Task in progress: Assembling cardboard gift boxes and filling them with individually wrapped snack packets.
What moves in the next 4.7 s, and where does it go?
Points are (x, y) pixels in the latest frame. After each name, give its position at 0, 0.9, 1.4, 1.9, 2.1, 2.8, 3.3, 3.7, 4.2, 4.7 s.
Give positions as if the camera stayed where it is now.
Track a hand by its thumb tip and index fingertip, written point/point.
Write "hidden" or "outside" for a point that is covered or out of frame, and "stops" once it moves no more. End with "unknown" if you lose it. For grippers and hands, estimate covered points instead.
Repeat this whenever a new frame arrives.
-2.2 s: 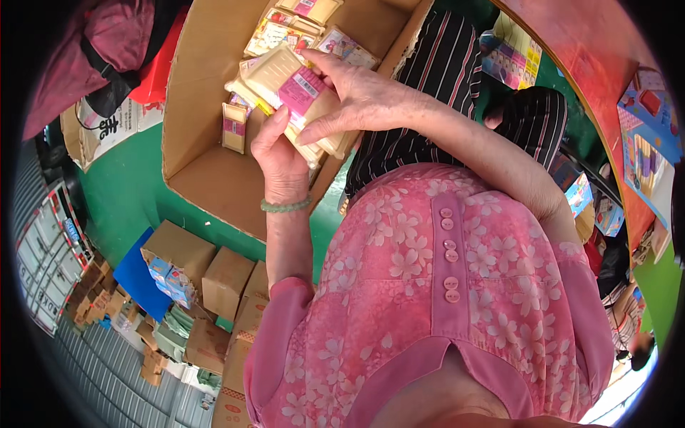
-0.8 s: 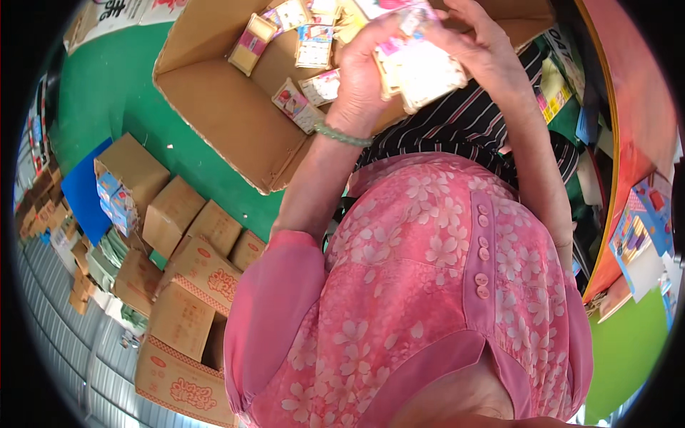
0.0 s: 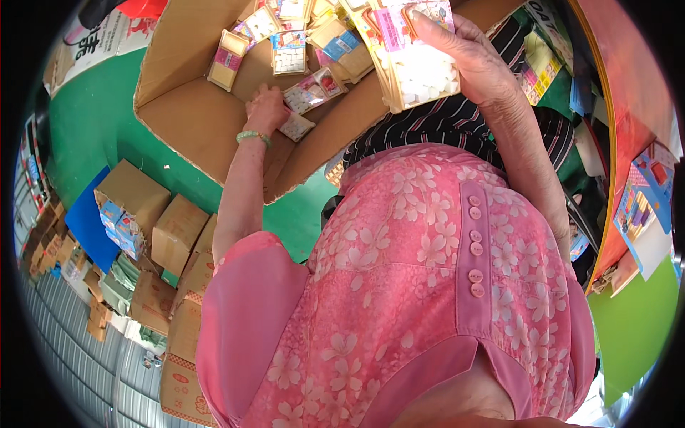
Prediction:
stack of pink-label snack packets: (412, 45) (401, 38) (394, 30) (383, 29) (381, 37) (488, 60) (486, 42) (489, 60) (477, 110) (499, 135)
pink-label snack packet: (293, 124) (306, 119) (282, 55) (334, 18) hidden hidden hidden hidden hidden hidden
pink-label snack packet: (314, 91) (322, 94) (274, 26) (367, 0) hidden hidden hidden hidden hidden hidden
cream snack packet with pink band: (227, 59) (227, 59) (227, 59) (227, 59) (227, 59) (233, 58) (343, 5) (461, 28) hidden hidden
left hand: (284, 110)/(277, 96) (309, 116)/(302, 103) (284, 70)/(282, 50) (366, 62)/(353, 13) (353, 91)/(359, 29) (239, 73)/(216, 55) (300, 4)/outside (443, 34)/(466, 29) (487, 9)/(506, 15) (544, 103)/(538, 97)
right hand: (415, 19)/(394, 19) (414, 21)/(394, 23) (398, 13)/(377, 13) (386, 5)/outside (384, 18)/(368, 1) (528, 56)/(486, 21) (518, 50)/(478, 6) (521, 68)/(489, 27) (526, 117)/(482, 78) (531, 142)/(490, 101)

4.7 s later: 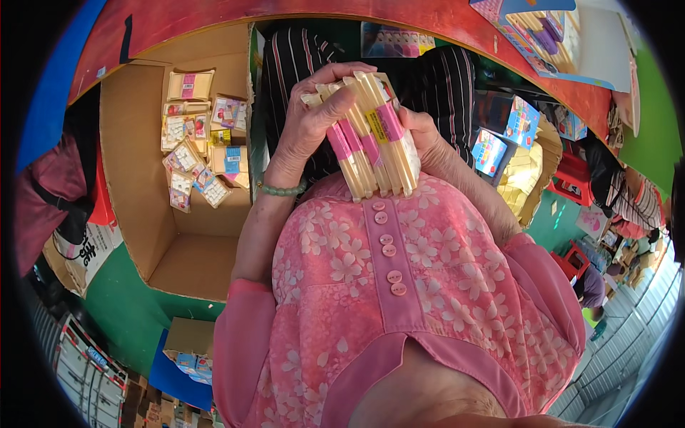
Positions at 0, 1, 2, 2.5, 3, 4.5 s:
stack of pink-label snack packets: (366, 134) (379, 106) (353, 109) (374, 108) (599, 21) outside
left hand: (346, 89)/(368, 72) (356, 119)/(313, 42) (333, 104)/(339, 90) (373, 135)/(349, 65) unknown
right hand: (403, 107)/(352, 108) (411, 88)/(367, 80) (370, 120)/(364, 79) (377, 156)/(396, 74) (630, 66)/(593, 2) outside

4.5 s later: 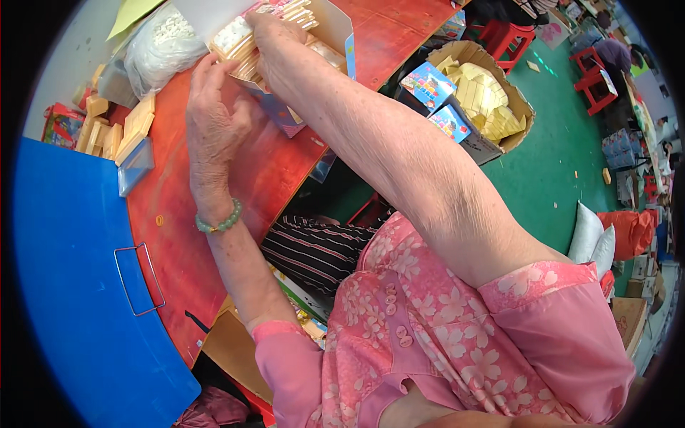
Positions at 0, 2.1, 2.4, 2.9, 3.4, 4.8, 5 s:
left hand: (230, 94)/(232, 62) (263, 38)/(269, 40) (257, 56)/(252, 52) (226, 196)/(207, 183) (290, 322)/(286, 338) (287, 334)/(292, 337) (282, 327)/(291, 341)
right hand: (251, 20)/(269, 31) (297, 36)/(265, 13) (282, 47)/(257, 19) outside (331, 280)/(301, 269) (352, 265)/(338, 252) (353, 258)/(339, 245)

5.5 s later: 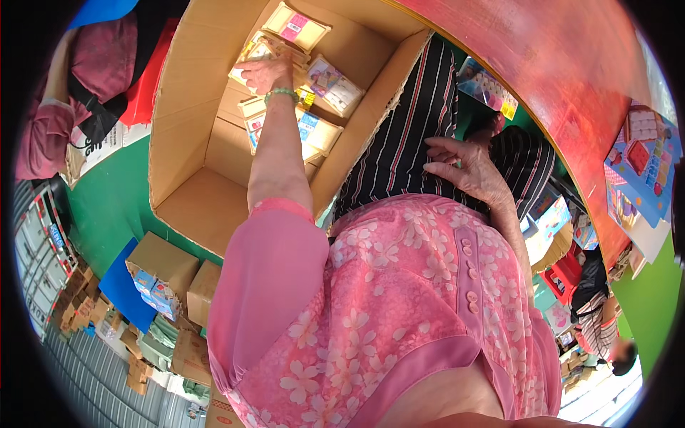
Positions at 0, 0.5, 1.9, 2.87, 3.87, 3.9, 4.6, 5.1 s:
stack of snack packets with purple label: (265, 59) (320, 54) (432, 91) (428, 103) (523, 154) (526, 158) hidden (632, 69)
cream snack packets with blue band: (316, 133) (316, 133) (315, 131) (300, 125) (355, 92) (356, 93) hidden hidden
left hand: (287, 52)/(232, 70) (331, 68)/(256, 47) (321, 119)/(281, 132) (323, 121)/(270, 136) (373, 125)/(386, 83) (378, 124)/(394, 85) (487, 101)/outside (539, 55)/outside
right hand: (429, 169)/(429, 143) (389, 137)/(384, 74) (434, 108)/(441, 63) (428, 122)/(431, 77) (463, 131)/(428, 75) (464, 132)/(430, 74) (553, 137)/(584, 33) (535, 51)/outside

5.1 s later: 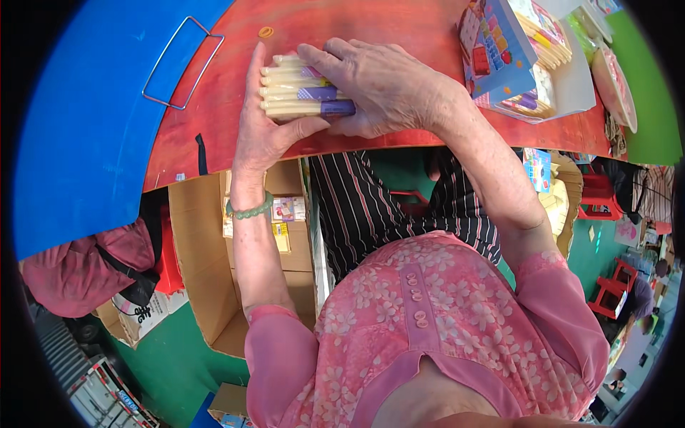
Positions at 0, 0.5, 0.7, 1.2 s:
stack of snack packets with purple label: (307, 90) (343, 101) (347, 106) (302, 126)
left hand: (329, 124)/(265, 48) (347, 141)/(307, 78) (361, 152)/(310, 77) (324, 156)/(287, 93)
right hand: (337, 116)/(310, 47) (374, 138)/(366, 46) (381, 140)/(371, 59) (354, 151)/(348, 112)

